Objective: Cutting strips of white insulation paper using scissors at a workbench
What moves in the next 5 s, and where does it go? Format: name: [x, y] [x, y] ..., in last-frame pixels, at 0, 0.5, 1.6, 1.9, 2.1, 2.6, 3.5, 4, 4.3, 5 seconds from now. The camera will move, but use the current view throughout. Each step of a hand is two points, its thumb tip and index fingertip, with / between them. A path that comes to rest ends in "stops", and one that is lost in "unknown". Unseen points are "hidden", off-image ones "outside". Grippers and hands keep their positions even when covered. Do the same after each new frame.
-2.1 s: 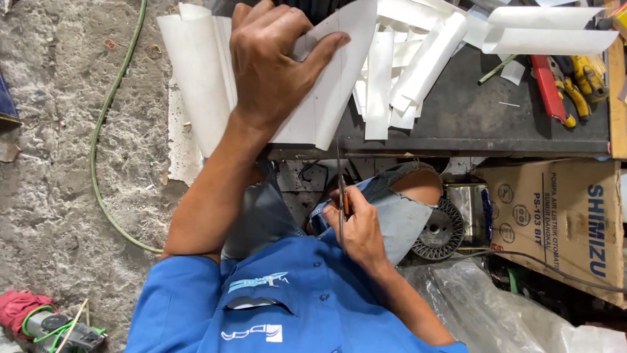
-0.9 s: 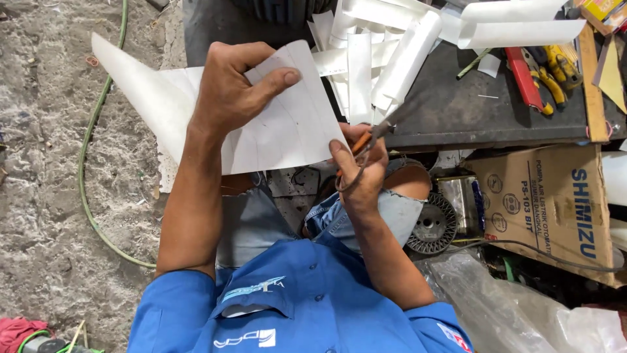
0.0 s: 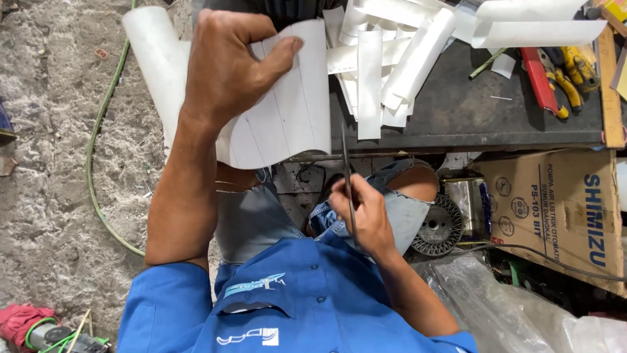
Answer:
scissors with orange-trimmed handles: [347, 172] [335, 179] [327, 182] [327, 181] [328, 181] [331, 180] [342, 173] [344, 166] [346, 162] [352, 153]
lined white insulation paper sheet: [250, 96] [276, 102] [279, 105] [278, 106] [278, 107] [284, 114] [296, 129] stops
white insulation paper strip: hidden hidden hidden hidden hidden hidden [356, 124] [358, 127] [364, 132] [370, 125]
left hand: [300, 35]/[266, 66] [313, 31]/[266, 53] [314, 35]/[269, 57] [316, 37]/[279, 61] [318, 40]/[279, 68] [327, 52]/[287, 76] [348, 77]/[294, 93] [350, 83]/[302, 100] [353, 87]/[303, 103] [350, 81]/[307, 105]
right hand: [331, 192]/[333, 195] [320, 200]/[327, 209] [314, 205]/[321, 214] [314, 203]/[325, 215] [314, 202]/[332, 217] [316, 194]/[338, 211] [323, 181]/[341, 203] [328, 176]/[349, 197] [337, 180]/[350, 197] [347, 176]/[362, 188]

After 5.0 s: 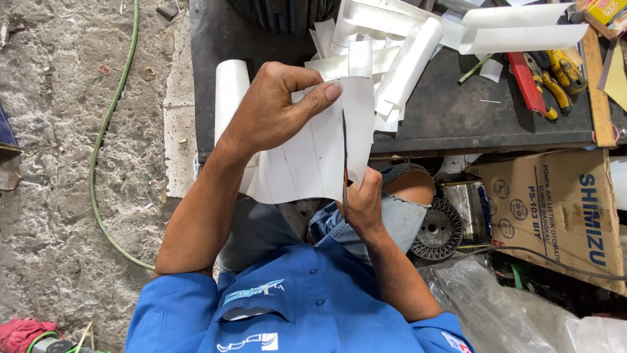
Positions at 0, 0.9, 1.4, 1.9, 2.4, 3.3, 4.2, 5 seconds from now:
scissors with orange-trimmed handles: [346, 159] [349, 156] [344, 160] [351, 160] [352, 147] [350, 139] [357, 117] [373, 95]
lined white insulation paper sheet: [292, 139] [286, 149] [272, 143] [276, 148] [284, 154] [286, 149] [294, 140] [288, 118]
white insulation paper strip: [360, 130] [364, 134] [357, 120] [372, 120] [370, 114] [368, 116] [373, 96] [405, 71]
left hand: [338, 90]/[299, 113] [329, 100]/[329, 113] [315, 89]/[327, 94] [333, 112]/[345, 105] [328, 102]/[334, 111] [327, 94]/[337, 103] [340, 82]/[341, 92] [343, 55]/[320, 78]
right hand: [342, 181]/[357, 192] [336, 172]/[344, 186] [325, 179]/[336, 201] [346, 173]/[339, 195] [348, 172]/[348, 187] [330, 161]/[325, 169] [333, 133]/[336, 149] [360, 101]/[356, 131]

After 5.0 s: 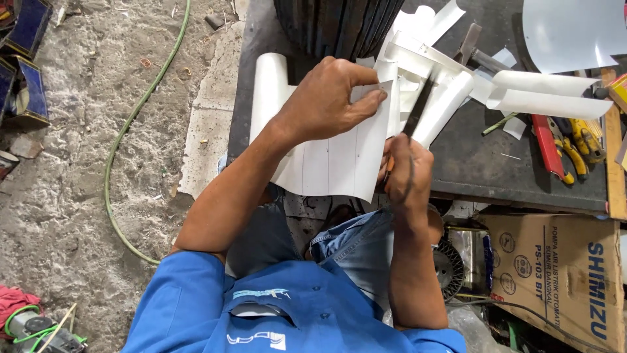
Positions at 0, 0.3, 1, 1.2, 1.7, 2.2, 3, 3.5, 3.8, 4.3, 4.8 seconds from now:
scissors with orange-trimmed handles: [406, 132] [399, 151] [402, 202] [390, 207] [347, 210] [371, 202] [363, 201] [361, 201] [365, 203] [367, 199] [372, 196]
lined white insulation paper sheet: [323, 139] [325, 145] [313, 139] [297, 140] [318, 114] [332, 130] [329, 131] [328, 131] [329, 137] [333, 142] [335, 145]
left hand: [385, 92]/[360, 109] [387, 105]/[370, 109] [342, 103]/[325, 110] [355, 96]/[322, 105] [386, 72]/[340, 86] [389, 71]/[344, 97] [384, 71]/[345, 94] [384, 73]/[347, 98] [387, 80]/[353, 103] [394, 90]/[363, 109] [396, 94]/[351, 116]
right hand: [394, 135]/[383, 162] [358, 169]/[371, 180] [361, 205]/[371, 213] [355, 213]/[355, 221] [325, 232]/[337, 231] [353, 217]/[350, 225] [345, 217]/[346, 227] [345, 217]/[347, 232] [347, 213]/[348, 226] [349, 206]/[358, 228] [354, 201]/[363, 226]

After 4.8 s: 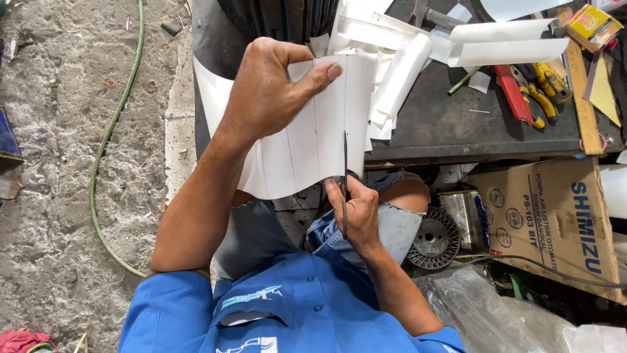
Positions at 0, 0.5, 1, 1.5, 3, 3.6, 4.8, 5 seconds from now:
scissors with orange-trimmed handles: [346, 174] [347, 171] [350, 166] [354, 164] [355, 160] [354, 151] stops
lined white insulation paper sheet: [292, 127] [293, 131] [295, 139] [286, 135] [294, 145] stops
left hand: [341, 65]/[302, 95] [344, 76]/[305, 102] [347, 83]/[314, 108] [345, 79]/[307, 104] [345, 90]/[323, 113] [340, 89]/[297, 114] [338, 89]/[341, 98] [338, 90]/[342, 94]
right hand: [328, 182]/[342, 205] [331, 179]/[347, 201] [330, 175]/[348, 194] [339, 180]/[338, 196] [351, 185]/[345, 188] [333, 172]/[341, 185] [331, 166]/[336, 182] [332, 165]/[334, 180]

